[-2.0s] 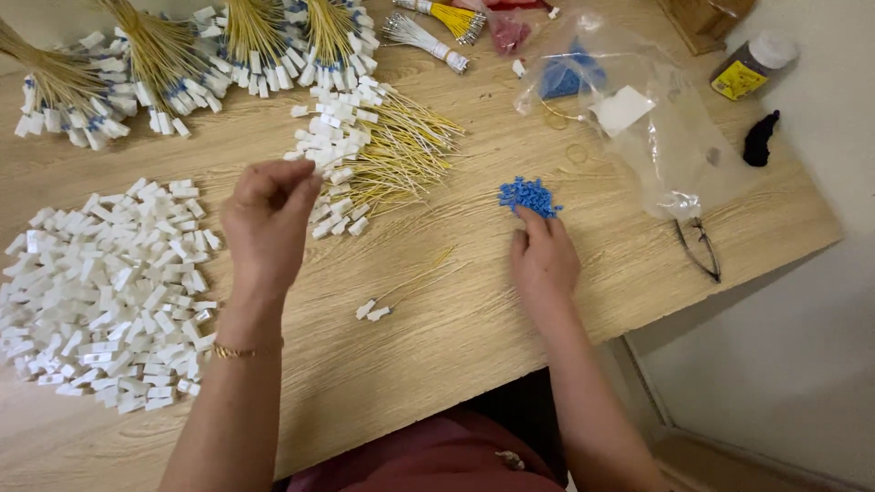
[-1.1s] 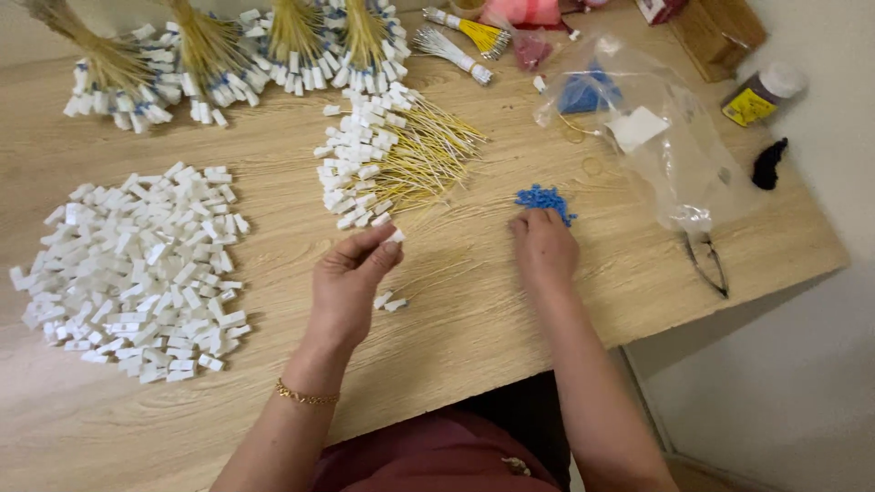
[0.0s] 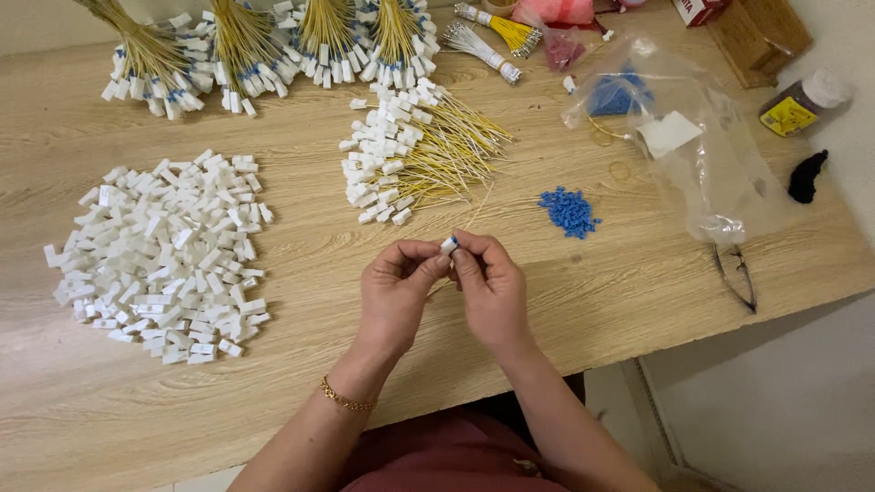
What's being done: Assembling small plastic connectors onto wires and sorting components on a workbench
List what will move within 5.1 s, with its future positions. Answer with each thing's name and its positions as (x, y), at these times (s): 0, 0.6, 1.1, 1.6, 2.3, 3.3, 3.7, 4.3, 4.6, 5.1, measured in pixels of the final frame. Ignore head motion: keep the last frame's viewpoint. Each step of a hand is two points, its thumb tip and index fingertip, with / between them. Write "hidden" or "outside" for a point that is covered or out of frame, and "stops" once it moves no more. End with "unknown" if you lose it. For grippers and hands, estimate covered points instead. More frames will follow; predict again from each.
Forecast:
yellow wire with white connector: (448, 246) (440, 265) (413, 265) stops
yellow wire with white connector: hidden hidden hidden hidden (394, 159) (412, 238) (428, 247) (458, 259) (455, 257) (450, 252)
small blue plastic clip: (454, 242) (432, 258) (416, 269) (416, 269) (416, 269) hidden hidden hidden hidden hidden
left hand: (449, 258)/(439, 252) (443, 271)/(439, 258) (394, 176)/(390, 159) (398, 176)/(391, 158) (404, 167)/(407, 147) (405, 244)/(402, 234) (423, 254)/(422, 243) (460, 270)/(456, 256) (451, 263)/(448, 254) (445, 258)/(443, 252)
right hand: (458, 249)/(450, 236) (468, 268)/(460, 253) (564, 253)/(568, 239) (562, 252)/(564, 240) (568, 245)/(565, 226) (501, 253)/(505, 250) (528, 251)/(522, 248) (462, 254)/(466, 251) (463, 260)/(459, 250) (457, 266)/(455, 246)

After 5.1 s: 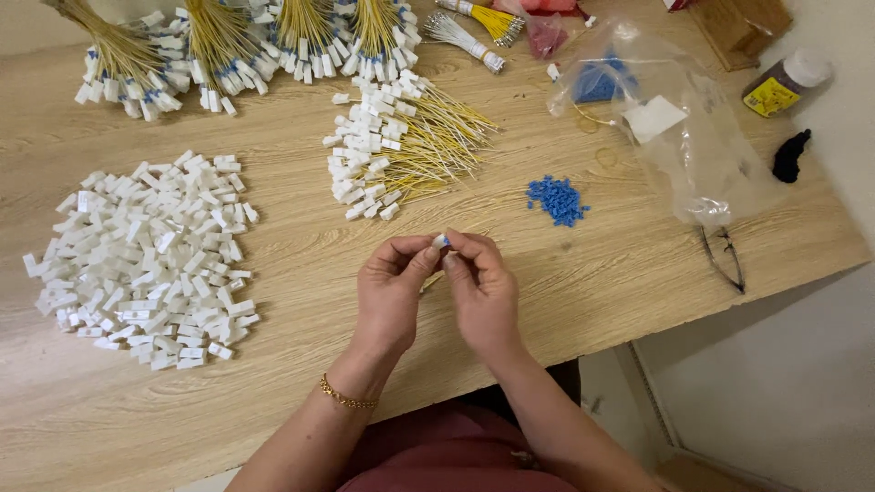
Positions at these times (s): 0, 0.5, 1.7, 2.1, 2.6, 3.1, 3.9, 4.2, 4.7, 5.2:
yellow wire with white connector: (440, 242) (453, 248) (450, 247) (449, 247) (454, 248) (446, 243) (397, 270) stops
small blue plastic clip: (446, 243) hidden (458, 246) (456, 243) (453, 241) (451, 240) hidden hidden (403, 266) (403, 266)
left hand: (435, 248)/(433, 242) (452, 255)/(446, 247) (447, 255)/(443, 244) (445, 256)/(442, 247) (449, 255)/(446, 246) (443, 248)/(439, 243) (394, 229)/(385, 211) (397, 226)/(386, 215) (388, 183)/(382, 168) (390, 177)/(386, 168)
right hand: (447, 255)/(445, 236) (456, 244)/(459, 244) (457, 246)/(458, 238) (456, 246)/(454, 234) (467, 236)/(465, 232) (453, 251)/(447, 234) (530, 218)/(540, 214) (529, 210)/(538, 212) (523, 202)/(535, 199) (526, 206)/(533, 195)

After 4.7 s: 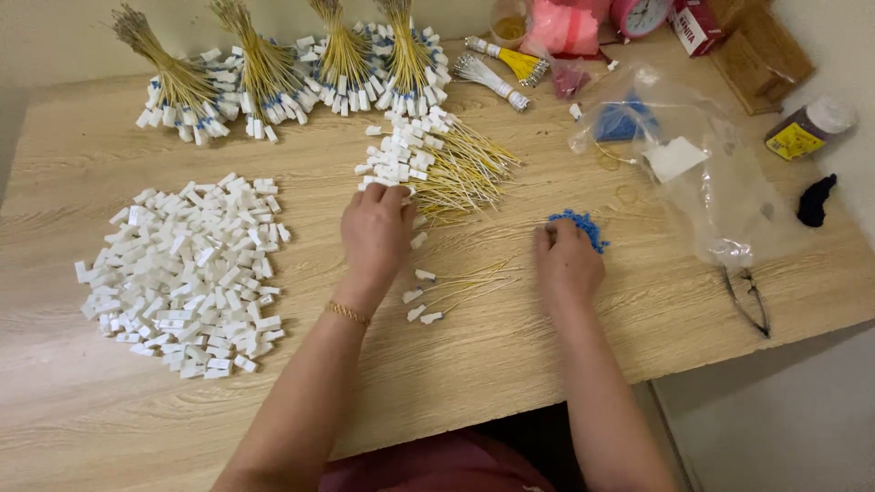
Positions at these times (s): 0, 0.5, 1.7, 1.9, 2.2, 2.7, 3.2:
yellow wire with white connector: hidden hidden (446, 267) (445, 266) (442, 265) (441, 263) (415, 245)
small blue plastic clip: hidden hidden hidden hidden (445, 262) (443, 263) (419, 244)
left hand: (413, 210)/(407, 196) (414, 205)/(411, 196) (457, 273)/(457, 256) (453, 272)/(455, 255) (451, 273)/(455, 256) (445, 271)/(448, 259) (413, 250)/(421, 237)
right hand: (541, 233)/(554, 231) (545, 238)/(552, 227) (452, 261)/(451, 253) (451, 262)/(451, 255) (448, 266)/(444, 257) (452, 274)/(444, 255) (474, 229)/(452, 204)

